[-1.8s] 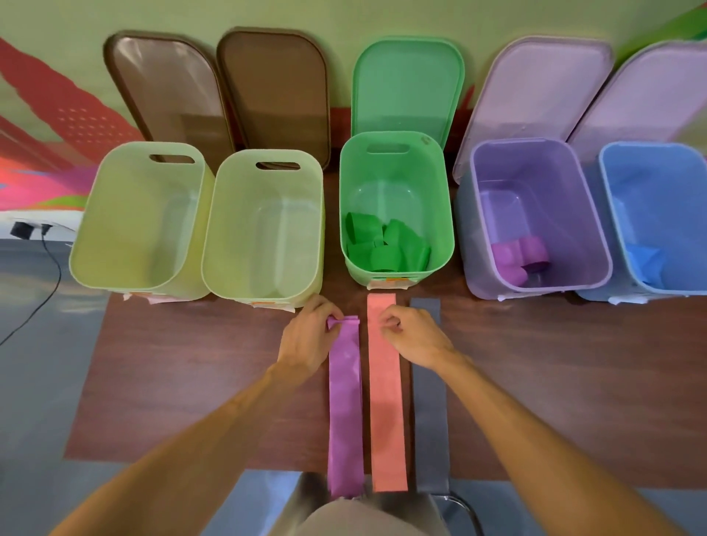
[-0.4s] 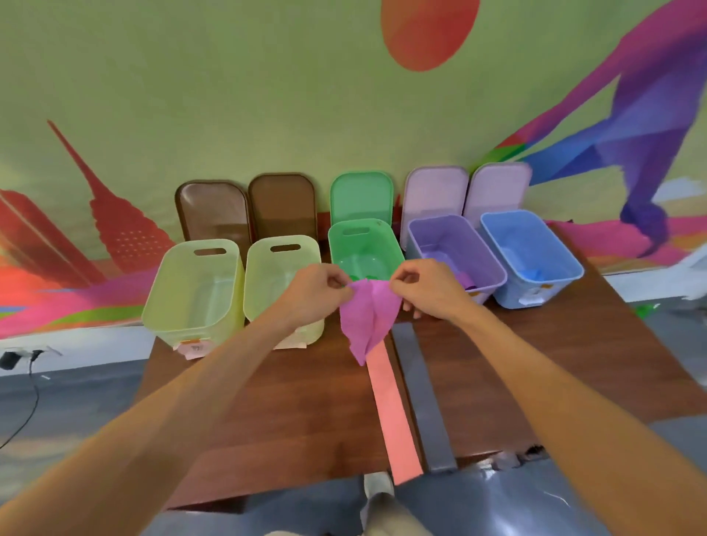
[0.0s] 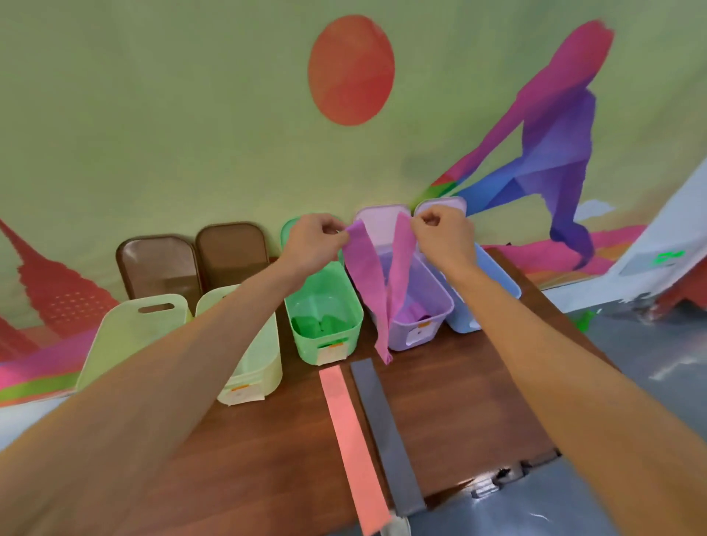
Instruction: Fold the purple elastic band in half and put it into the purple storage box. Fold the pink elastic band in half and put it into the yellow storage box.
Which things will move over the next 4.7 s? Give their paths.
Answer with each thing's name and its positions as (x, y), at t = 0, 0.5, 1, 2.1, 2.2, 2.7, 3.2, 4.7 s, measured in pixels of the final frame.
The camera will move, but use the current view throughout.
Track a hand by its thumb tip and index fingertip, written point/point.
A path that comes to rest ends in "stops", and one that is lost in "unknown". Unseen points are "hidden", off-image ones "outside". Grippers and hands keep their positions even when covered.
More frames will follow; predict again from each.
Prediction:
purple elastic band: (367, 276) (396, 248) (391, 282) (398, 304) stops
purple elastic band: (401, 265) (424, 233) (418, 276) hidden hidden hidden hidden hidden
pink elastic band: (352, 448) (352, 448) (352, 448) (352, 448) (352, 448) (352, 448) (352, 444) (257, 383)
left hand: (344, 236)/(350, 234) (389, 217)/(395, 218) (396, 258)/(395, 257) (306, 371)/(316, 368) (307, 383)/(314, 379) (324, 373)/(321, 368) (324, 371)/(323, 369) (231, 348)/(231, 350)
right hand: (416, 216)/(414, 230) (444, 204)/(438, 211) (428, 269)/(427, 269) (374, 358)/(369, 363) (368, 363)/(363, 368) (360, 366)/(354, 366) (354, 368)/(347, 367) (291, 328)/(305, 334)

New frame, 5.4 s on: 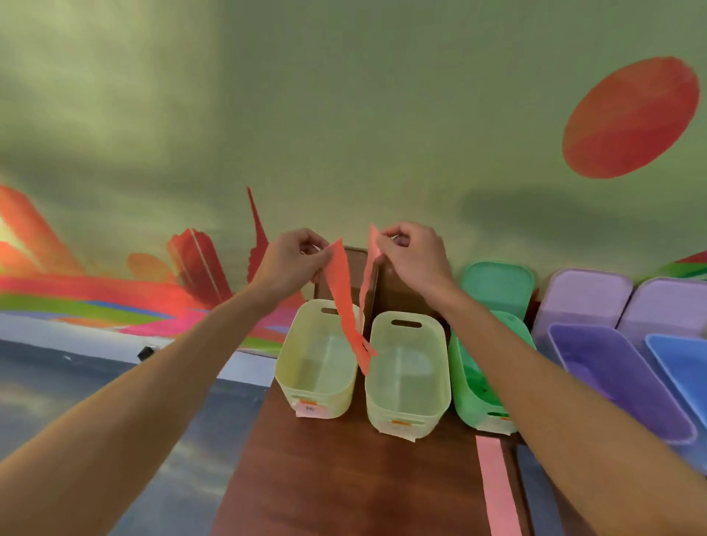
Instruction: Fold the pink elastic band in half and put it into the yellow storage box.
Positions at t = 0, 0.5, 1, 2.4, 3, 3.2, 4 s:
pink elastic band: (344, 304) (315, 343) (311, 385) stops
pink elastic band: (368, 282) (342, 331) (330, 371) hidden hidden hidden hidden
pink elastic band: (497, 486) (497, 486) (497, 486) (497, 486) (525, 522) (539, 520) (427, 407)
left hand: (329, 252)/(330, 254) (313, 307)/(312, 310) (301, 360)/(304, 357) (485, 450)/(475, 438) (487, 446)/(486, 443) (497, 445)/(496, 439) (394, 368)/(391, 367)
right hand: (378, 235)/(376, 239) (345, 300)/(344, 305) (347, 357)/(346, 359) (549, 472)/(541, 473) (538, 475)/(530, 474) (519, 481)/(513, 464) (443, 403)/(441, 402)

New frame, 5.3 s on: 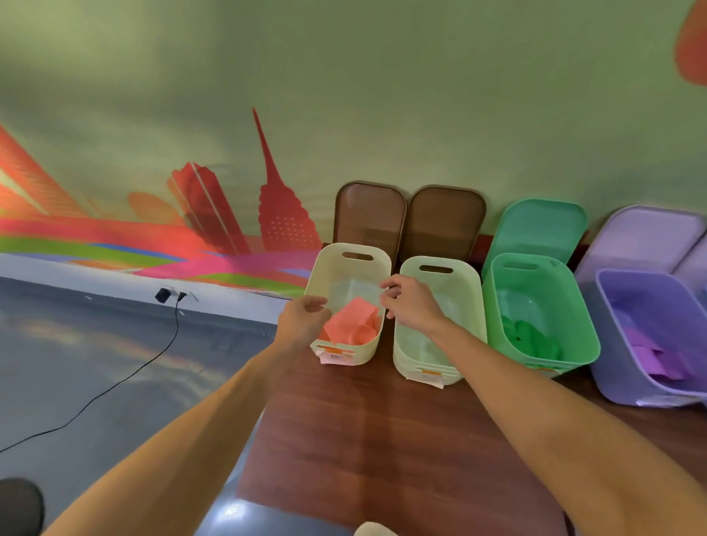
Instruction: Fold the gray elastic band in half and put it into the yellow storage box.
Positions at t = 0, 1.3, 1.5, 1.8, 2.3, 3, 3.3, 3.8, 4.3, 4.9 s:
gray elastic band: (580, 501) (580, 501) (580, 501) (576, 501) (556, 483) (550, 448) (551, 419) (465, 319) (444, 303) (421, 345)
gray elastic band: hidden hidden hidden hidden (540, 443) (559, 453) (571, 449) (511, 299) (475, 291) (446, 334)
left hand: (326, 314)/(328, 302) (558, 427)/(551, 407) (566, 418)/(553, 385) (562, 411)/(563, 403) (544, 406)/(543, 392) (547, 382)/(550, 378) (545, 375)/(552, 368) (496, 249)/(506, 250) (460, 268)/(464, 264) (433, 321)/(428, 314)
right hand: (388, 297)/(379, 289) (625, 439)/(611, 431) (618, 437)/(605, 425) (614, 435)/(601, 421) (579, 408)/(569, 392) (594, 409)/(582, 399) (612, 414)/(603, 401) (593, 253)/(592, 245) (506, 259)/(501, 256) (478, 328)/(470, 328)

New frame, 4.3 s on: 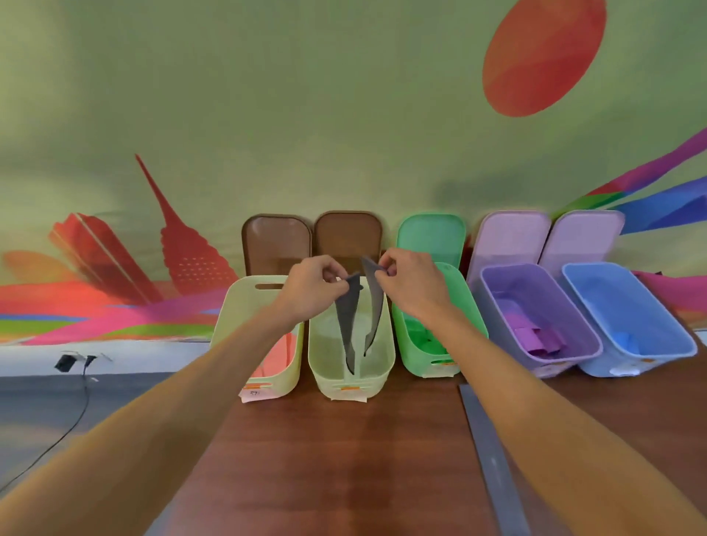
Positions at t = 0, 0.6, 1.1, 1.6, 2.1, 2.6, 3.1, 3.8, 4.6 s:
gray elastic band: (347, 318) (341, 363) (341, 363) (341, 363) (341, 363) (341, 363) (341, 363) hidden hidden
gray elastic band: (373, 303) (361, 348) (361, 348) (361, 348) (361, 348) (361, 348) (361, 348) hidden hidden
gray elastic band: (494, 464) (494, 464) (494, 464) (494, 464) (494, 464) (496, 473) (489, 447) (436, 431) (338, 319)
gray elastic band: hidden hidden hidden hidden hidden hidden (460, 425) (472, 421) (384, 300)
left hand: (343, 283)/(346, 279) (336, 338)/(333, 331) (375, 404)/(379, 397) (457, 418)/(464, 412) (476, 401)/(466, 381) (472, 398)/(474, 391) (460, 399)/(467, 398) (418, 383)/(422, 385) (335, 262)/(337, 261)
right hand: (381, 270)/(378, 268) (379, 336)/(372, 337) (439, 422)/(431, 423) (526, 413)/(520, 414) (529, 413)/(523, 411) (516, 404)/(507, 401) (481, 391)/(478, 388) (484, 399)/(493, 399) (400, 256)/(397, 254)

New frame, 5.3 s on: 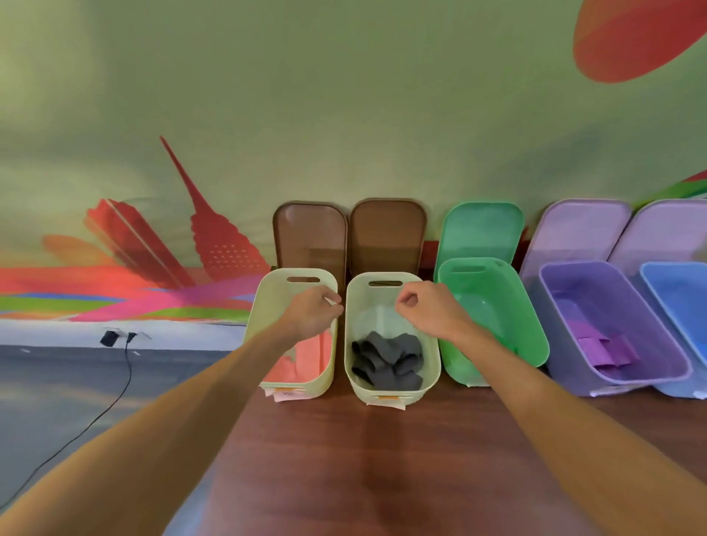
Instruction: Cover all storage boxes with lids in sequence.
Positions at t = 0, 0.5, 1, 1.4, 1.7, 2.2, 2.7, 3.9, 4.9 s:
brown lid: (310, 236) (310, 236) (308, 238) (305, 241) (294, 255) (294, 309) (291, 325) (286, 322) (286, 322)
brown lid: (387, 235) (387, 235) (387, 235) (387, 235) (387, 235) (387, 235) (387, 235) (387, 235) (394, 254)
left hand: (340, 305)/(339, 301) (260, 236)/(263, 235) (281, 213)/(279, 207) (275, 207)/(278, 221) (264, 243)/(259, 240) (250, 343)/(253, 327) (251, 362)/(249, 343) (348, 243)/(348, 237) (377, 244)/(366, 235)
right hand: (400, 305)/(394, 308) (329, 244)/(331, 242) (322, 211)/(333, 202) (327, 206)/(332, 222) (313, 237)/(318, 245) (307, 346)/(337, 322) (304, 368)/(335, 338) (414, 230)/(413, 226) (420, 241)/(423, 250)

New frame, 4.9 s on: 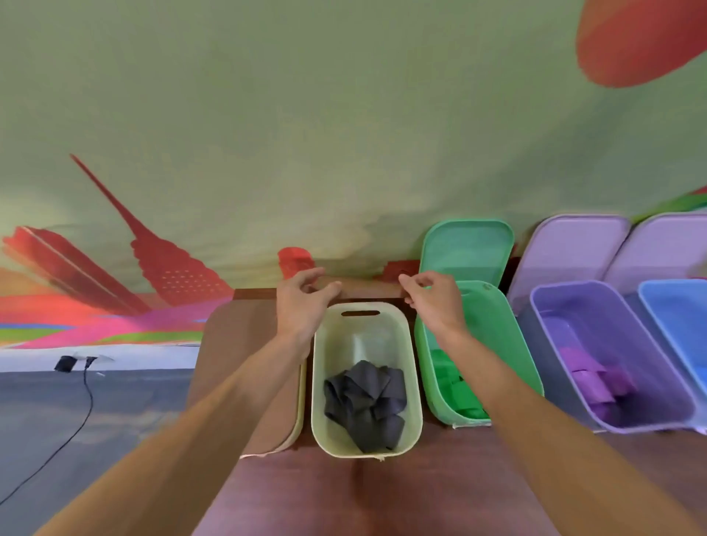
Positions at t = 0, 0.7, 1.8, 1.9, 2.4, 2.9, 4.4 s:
brown lid: (368, 288) (368, 373) (363, 376) (363, 375) (365, 384) stops
green lid: (466, 251) (466, 251) (466, 251) (466, 251) (466, 251) (465, 252) (469, 344)
left hand: (345, 283)/(332, 270) (329, 437)/(323, 423) (326, 450)/(324, 445) (327, 447)/(321, 441) (377, 374)/(374, 352) (455, 253)/(437, 236) (464, 402)/(450, 388)
right hand: (397, 275)/(401, 285) (389, 431)/(425, 388) (393, 441)/(423, 393) (394, 438)/(423, 392) (472, 365)/(469, 353) (520, 248)/(515, 231) (524, 392)/(524, 358)

